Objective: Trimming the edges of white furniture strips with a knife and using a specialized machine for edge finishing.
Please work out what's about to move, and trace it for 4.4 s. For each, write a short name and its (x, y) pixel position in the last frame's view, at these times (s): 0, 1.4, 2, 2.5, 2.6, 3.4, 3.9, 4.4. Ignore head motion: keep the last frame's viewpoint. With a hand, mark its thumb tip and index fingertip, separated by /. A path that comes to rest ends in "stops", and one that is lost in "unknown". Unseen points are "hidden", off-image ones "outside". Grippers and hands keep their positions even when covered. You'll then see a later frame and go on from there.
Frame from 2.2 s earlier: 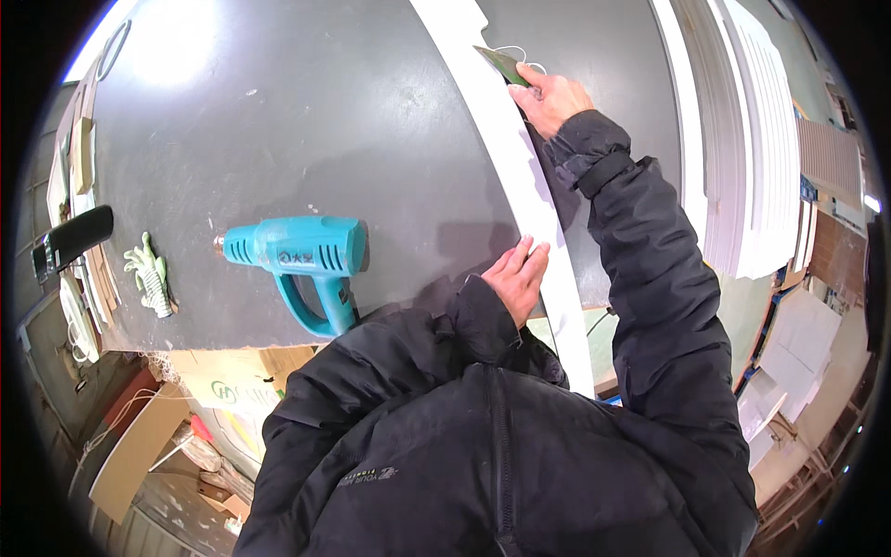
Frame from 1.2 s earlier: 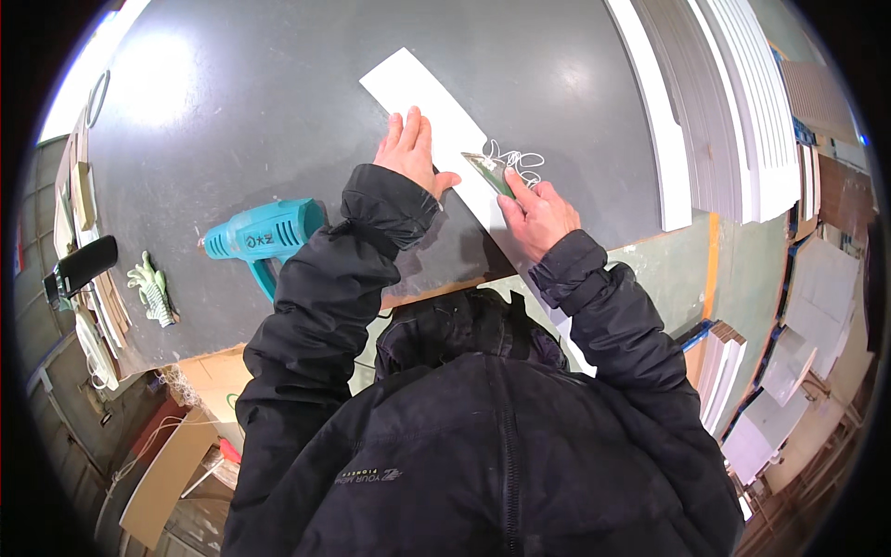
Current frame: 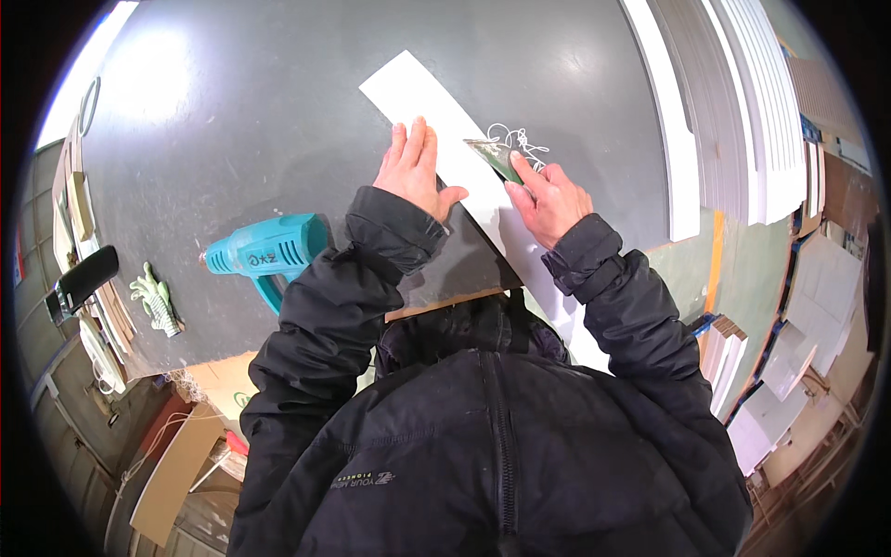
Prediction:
long white notched furniture strip: (518, 248) (522, 250) (518, 256) (476, 177) (468, 162) (534, 265) (527, 260) (499, 237)
knife with green blade and white wrapped handle: (511, 170) (519, 195) (522, 237) (466, 233) (476, 238) (616, 172) (617, 150) (617, 150)
curly white edge-band shaving: (518, 142) (518, 142) (518, 142) (518, 142) (518, 142) (597, 126) (532, 107) (532, 107)
right hand: (515, 189)/(515, 157) (494, 163)/(494, 134) (509, 211)/(513, 181) (466, 191)/(472, 201) (473, 206)/(484, 220) (598, 174)/(619, 131) (597, 359)/(618, 340) (554, 339)/(566, 308)

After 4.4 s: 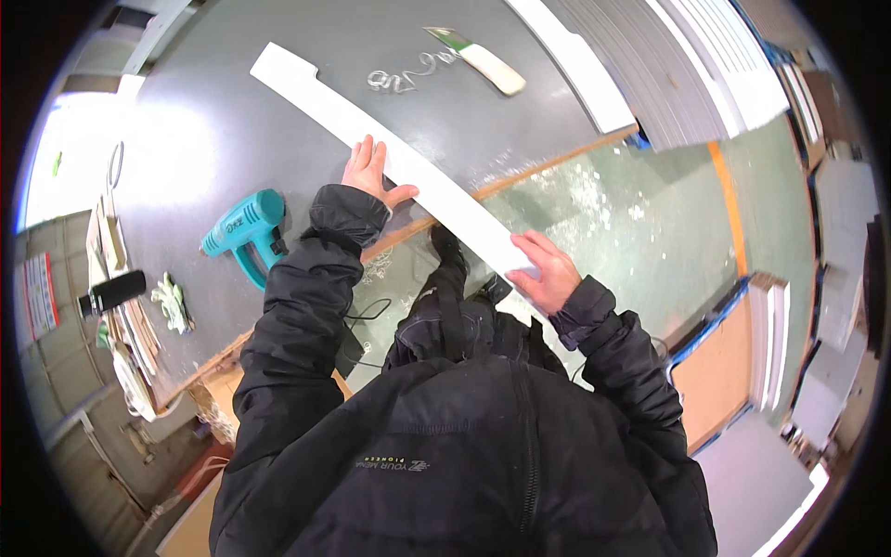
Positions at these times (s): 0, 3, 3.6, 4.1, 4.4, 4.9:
long white notched furniture strip: (425, 181) (384, 154) outside outside outside (587, 83)
knife with green blade and white wrapped handle: (477, 58) (477, 58) (477, 58) (477, 58) (477, 58) (564, 128)
left hand: (412, 190)/(382, 140) (363, 160)/(349, 142) (545, 48)/(552, 50) (503, 143)/(493, 142) (444, 118)/(430, 119) (558, 199)/(545, 172)
right hand: (514, 275)/(517, 238) (545, 321)/(570, 276) (613, 190)/(629, 153) (535, 46)/(555, 24) (542, 46)/(559, 22) (550, 175)/(557, 149)

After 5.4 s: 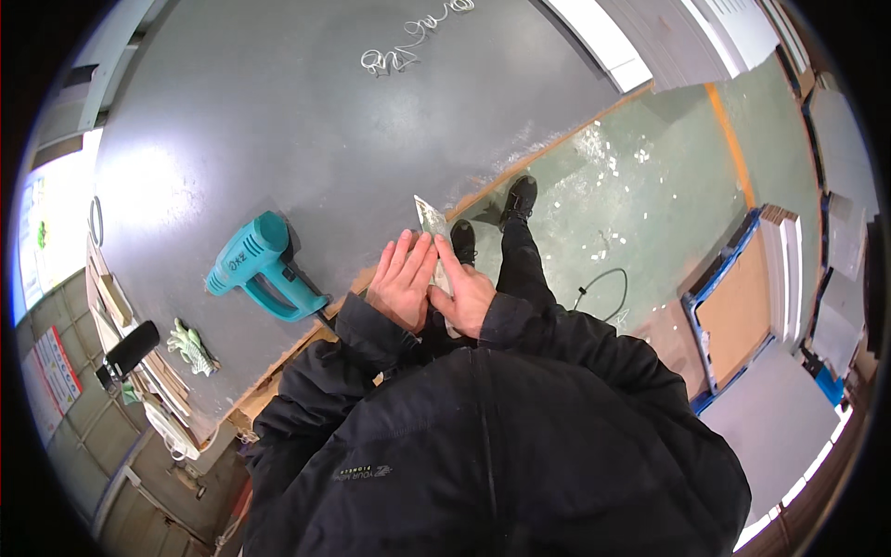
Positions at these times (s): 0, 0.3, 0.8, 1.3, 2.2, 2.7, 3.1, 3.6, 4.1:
knife with green blade and white wrapped handle: (440, 258) (479, 238) (512, 220) (537, 205) (590, 182) (691, 227) (709, 333) (627, 421) (667, 371)
left hand: (420, 286)/(433, 246) (444, 255)/(465, 214) (452, 238)/(484, 197) (461, 230)/(496, 189) (493, 204)/(531, 168) (418, 62)/(405, 47) (648, 276)/(646, 267) (632, 268)/(622, 262) (595, 178)/(592, 201)
right hand: (433, 291)/(443, 237) (452, 256)/(478, 205) (463, 240)/(491, 195) (477, 229)/(507, 180) (514, 205)/(539, 163) (600, 247)/(643, 212) (604, 305)/(652, 284) (565, 380)/(616, 371) (605, 339)/(645, 312)

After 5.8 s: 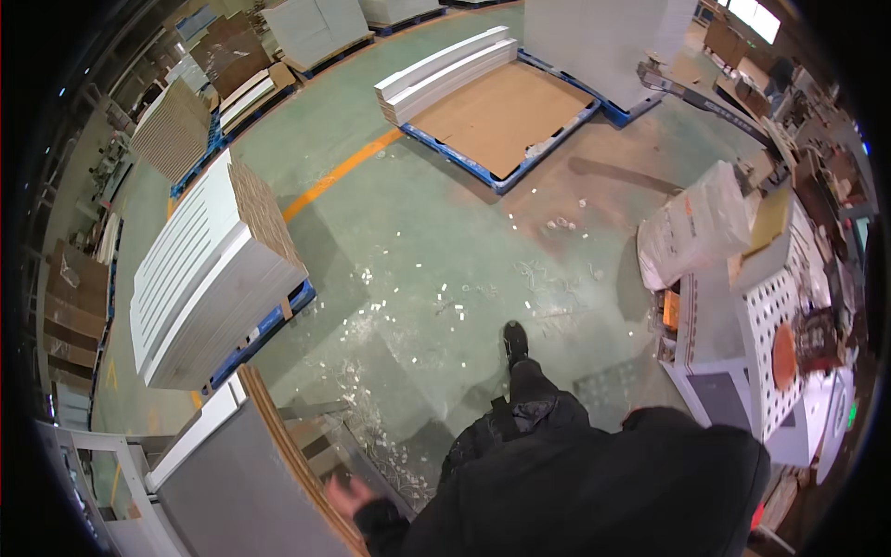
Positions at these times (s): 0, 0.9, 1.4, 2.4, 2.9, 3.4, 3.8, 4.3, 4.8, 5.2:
long white notched furniture strip: (443, 57) (443, 57) (443, 57) (459, 53) (449, 48) (535, 97) (489, 238) (505, 287) (615, 404) (699, 418)
left hand: (359, 473)/(347, 462) (391, 293)/(387, 299) (359, 133)/(362, 135) (419, 95)/(407, 96) (392, 80)/(394, 75) (403, 88)/(412, 80) (447, 129)/(465, 131) (513, 230)/(536, 251) (585, 284)/(607, 297) (632, 311)/(656, 319)

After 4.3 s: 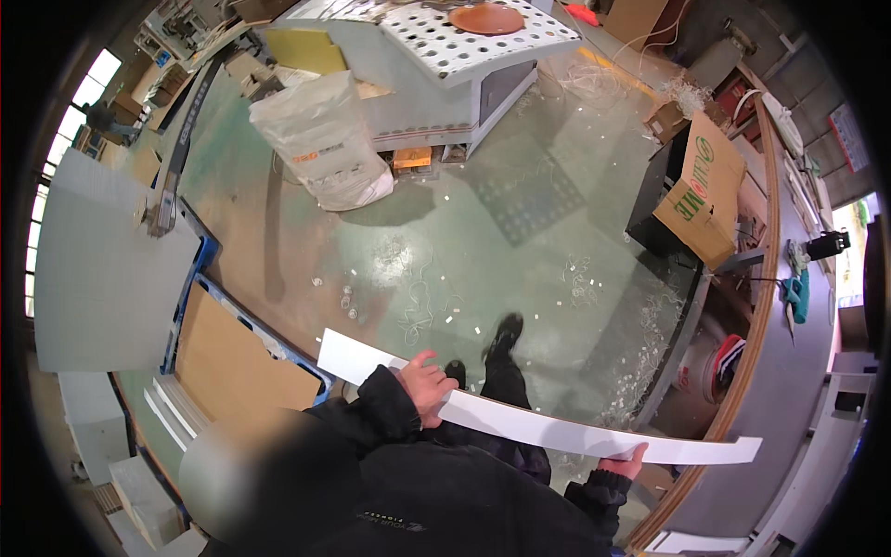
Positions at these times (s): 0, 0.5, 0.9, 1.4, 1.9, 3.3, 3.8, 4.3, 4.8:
long white notched furniture strip: (536, 429) (683, 186) (653, 73) (522, 16) outside (567, 10) (566, 8) (567, 9) outside
left hand: (435, 416)/(452, 385) (477, 322)/(481, 288) (493, 254)/(491, 216) (391, 85)/(367, 80) (383, 94)/(358, 85) (509, 24)/(489, 13) stops
right hand: (646, 442)/(635, 432) (711, 302)/(697, 291) (721, 213)/(713, 205) (640, 41)/(636, 43) (594, 35)/(589, 40) (645, 18)/(637, 22) (636, 9)/(629, 13) (637, 10)/(631, 14) unknown

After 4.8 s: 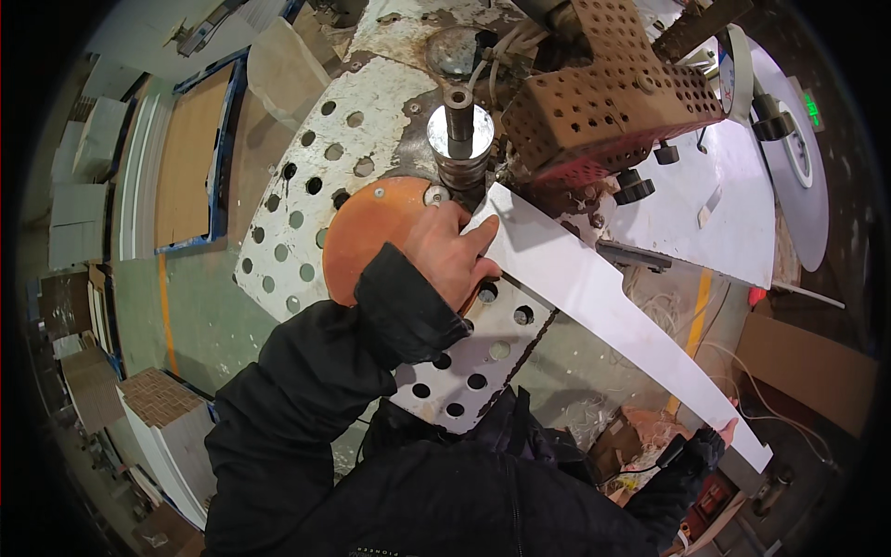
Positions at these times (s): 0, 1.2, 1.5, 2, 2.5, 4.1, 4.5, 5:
long white notched furniture strip: (651, 345) (631, 318) (617, 318) (582, 321) (567, 325) (547, 276) (533, 267) (512, 248)
left hand: (492, 272)/(495, 223) (443, 258)/(439, 209) (426, 246)/(423, 198) (386, 227)/(388, 179) (361, 209)/(367, 163) (391, 210)/(400, 188) (374, 199)/(372, 170) (344, 182)/(345, 152)

